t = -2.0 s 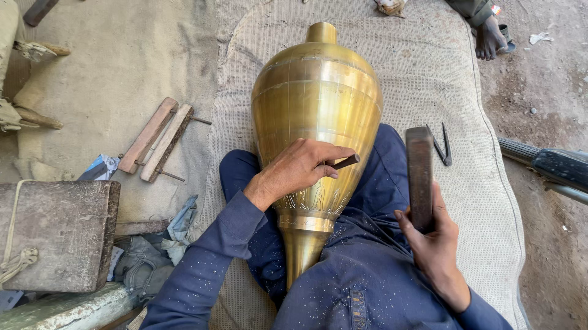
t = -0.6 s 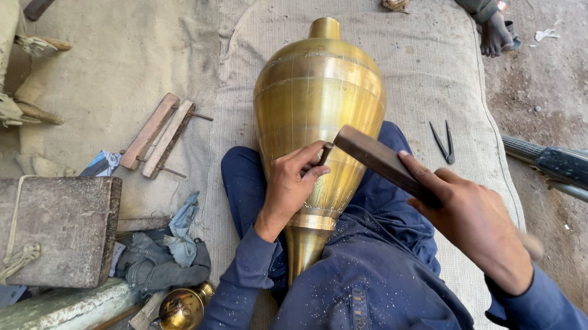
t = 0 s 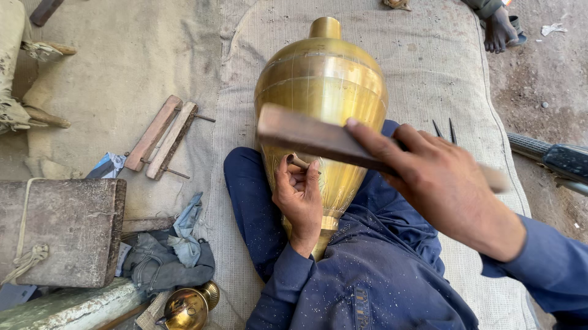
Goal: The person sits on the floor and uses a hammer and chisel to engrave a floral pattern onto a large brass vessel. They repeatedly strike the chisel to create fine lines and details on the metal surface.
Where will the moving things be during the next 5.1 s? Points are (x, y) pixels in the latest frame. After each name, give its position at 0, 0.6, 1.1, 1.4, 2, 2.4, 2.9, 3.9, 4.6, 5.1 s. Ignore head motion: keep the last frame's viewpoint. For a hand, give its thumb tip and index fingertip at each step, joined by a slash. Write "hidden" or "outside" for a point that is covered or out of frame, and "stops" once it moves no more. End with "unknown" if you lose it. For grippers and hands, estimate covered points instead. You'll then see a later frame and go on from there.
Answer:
small metal chisel: (302, 164) (320, 155) (338, 157) (347, 165) (335, 160) (338, 163) (324, 154) (295, 156) (301, 150) (314, 147)
dark wooden bar mallet: (377, 152) (410, 154) (418, 191) (434, 194) (401, 194) (400, 194) (417, 157) (420, 141) stops
left hand: (316, 165)/(297, 154) (329, 163)/(317, 137) (343, 168)/(346, 140) (343, 175)/(357, 151) (332, 171)/(347, 146) (332, 173)/(350, 151) (328, 165)/(328, 137) (305, 157)/(284, 139) (312, 155)/(288, 133) (324, 156)/(309, 124)
right hand: (383, 176)/(351, 132) (398, 177)/(382, 126) (420, 218)/(430, 165) (410, 220)/(445, 174) (392, 215)/(414, 175) (398, 209)/(424, 172) (404, 180)/(413, 133) (387, 151)/(363, 116) (378, 148)/(341, 113) (396, 163)/(381, 108)

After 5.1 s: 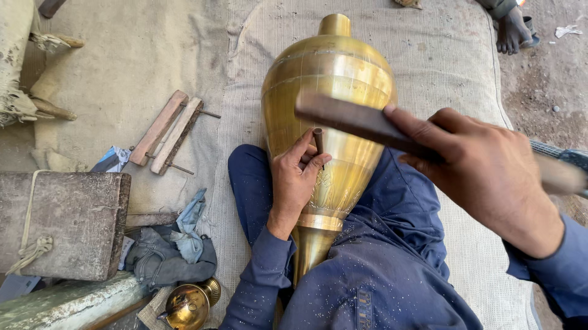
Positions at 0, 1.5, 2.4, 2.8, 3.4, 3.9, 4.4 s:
small metal chisel: (320, 147) (330, 155) (352, 155) (353, 156) (340, 149) (333, 148) (309, 157)
dark wooden bar mallet: (432, 140) (430, 167) (437, 185) (440, 180) (432, 152) (431, 159) (428, 150)
left hand: (330, 155)/(316, 123) (336, 166)/(331, 134) (347, 166)/(367, 141) (348, 166)/(366, 143) (344, 161)/(346, 131) (338, 158)/(333, 128) (321, 158)/(301, 141)
right hand: (404, 166)/(390, 109) (413, 186)/(416, 131) (408, 205)/(442, 168) (411, 204)/(443, 166) (415, 180)/(432, 133) (416, 191)/(413, 136) (402, 170)/(383, 120)

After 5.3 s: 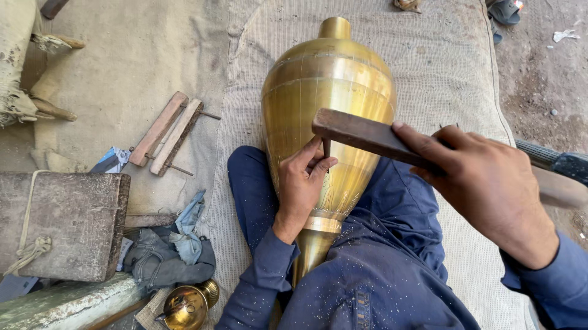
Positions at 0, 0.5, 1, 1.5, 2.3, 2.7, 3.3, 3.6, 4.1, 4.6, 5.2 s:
small metal chisel: (327, 151) (345, 154) (339, 154) (345, 158) (318, 146) (302, 150) (307, 153) (313, 147) (331, 147) (340, 146) (344, 148)
dark wooden bar mallet: (441, 158) (451, 171) (404, 198) (411, 187) (426, 147) (425, 140) (432, 139) (419, 129) (440, 162) (435, 180) (423, 167)
left hand: (336, 161)/(326, 132) (347, 167)/(351, 139) (340, 167)/(354, 136) (341, 167)/(359, 143) (327, 157)/(314, 131) (316, 156)/(298, 138) (319, 151)/(299, 138) (324, 153)/(307, 131) (336, 155)/(329, 125) (343, 160)/(351, 130) (345, 161)/(355, 132)
right hand: (410, 174)/(403, 127) (422, 204)/(447, 153) (401, 220)/(414, 180) (408, 202)/(432, 166) (411, 167)/(393, 122) (396, 158)/(379, 110) (379, 154)/(351, 112) (398, 155)/(371, 107) (423, 180)/(414, 123) (424, 208)/(436, 159) (412, 189)/(434, 146)

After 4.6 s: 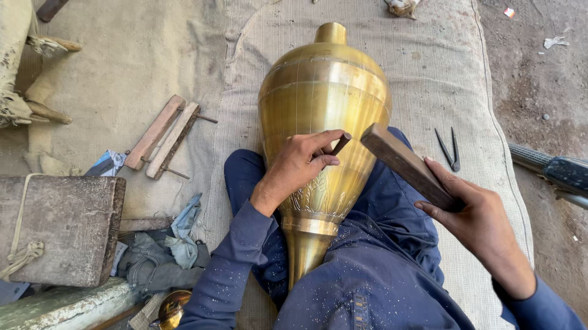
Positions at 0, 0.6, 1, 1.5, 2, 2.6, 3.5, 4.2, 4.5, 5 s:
small metal chisel: (336, 149) (340, 152) (328, 147) (314, 150) (319, 173) (322, 168) (304, 189) hidden hidden hidden
dark wooden bar mallet: (430, 183) (419, 171) (429, 166) (416, 160) (405, 179) (419, 166) (420, 174) (400, 181) (424, 183) (424, 179)
left hand: (340, 163)/(347, 133) (341, 164)/(351, 135) (332, 160)/(329, 130) (323, 161)/(314, 136) (327, 181)/(324, 157) (330, 179)/(325, 152) (317, 182)/(310, 178) (308, 193)/(293, 183) (309, 192)/(296, 187) (320, 184)/(313, 182)
right hand: (420, 211)/(431, 162) (408, 192)/(429, 149) (414, 184)/(417, 131) (403, 181)/(400, 133) (399, 192)/(394, 149) (398, 187)/(390, 137) (395, 192)/(358, 158) (389, 192)/(330, 171) (379, 193)/(322, 177) (402, 202)/(364, 163)

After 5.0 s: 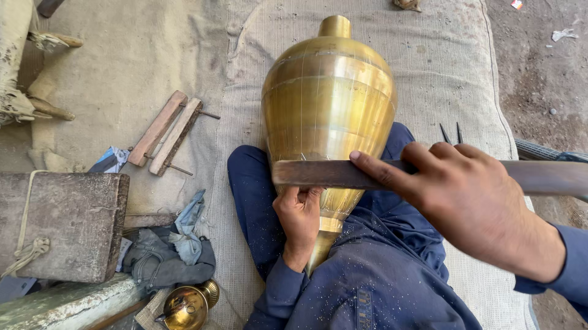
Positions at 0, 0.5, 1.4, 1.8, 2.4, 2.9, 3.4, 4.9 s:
small metal chisel: hidden (334, 173) (328, 166) (326, 167) (313, 167) (329, 168) (334, 172) (345, 187)
dark wooden bar mallet: (430, 175) (435, 187) (427, 185) (433, 177) (418, 180) (428, 188) (421, 186) (429, 232)
left hand: (324, 181)/(317, 178) (339, 181)/(340, 156) (333, 177)/(333, 149) (333, 178)/(326, 149) (323, 175)/(315, 151) (333, 178)/(333, 150) (336, 183)/(339, 155) (331, 186)/(360, 179)
right hand: (408, 198)/(369, 159) (419, 220)/(418, 166) (407, 216)/(435, 160) (406, 192)/(391, 139) (402, 203)/(399, 146) (412, 205)/(417, 147) (403, 214)/(422, 157) (409, 239)/(443, 207)

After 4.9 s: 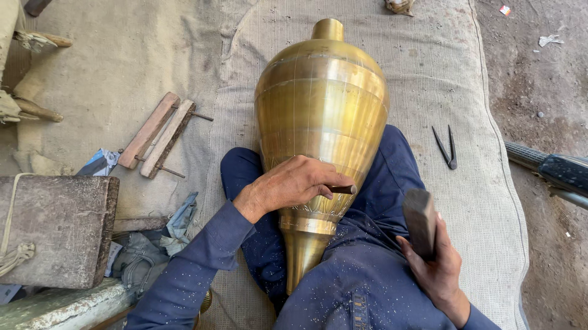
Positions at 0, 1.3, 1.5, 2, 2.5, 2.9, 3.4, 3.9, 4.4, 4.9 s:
small metal chisel: (338, 190) (298, 185) (292, 181) (318, 168) (323, 173) (331, 178) (327, 182) (325, 181) (312, 179) (310, 183)
dark wooden bar mallet: (422, 234) (376, 170) (410, 168) (410, 162) (411, 187) (416, 200) (401, 210) (405, 200) (399, 184) (423, 198)
left hand: (325, 189)/(354, 181) (307, 183)/(295, 172) (306, 179)/(292, 172) (325, 179)/(322, 149) (328, 182)/(331, 155) (329, 185)/(340, 163) (326, 192)/(338, 169) (327, 191)/(331, 164) (323, 189)/(316, 172) (318, 187)/(307, 170)
right hand: (403, 241)/(435, 209) (383, 186)/(334, 152) (386, 185)/(357, 142) (400, 192)/(405, 135) (397, 205)/(402, 154) (404, 222)/(416, 173) (397, 231)/(408, 185) (400, 224)/(406, 173) (399, 208)/(387, 153) (395, 209)/(375, 161)

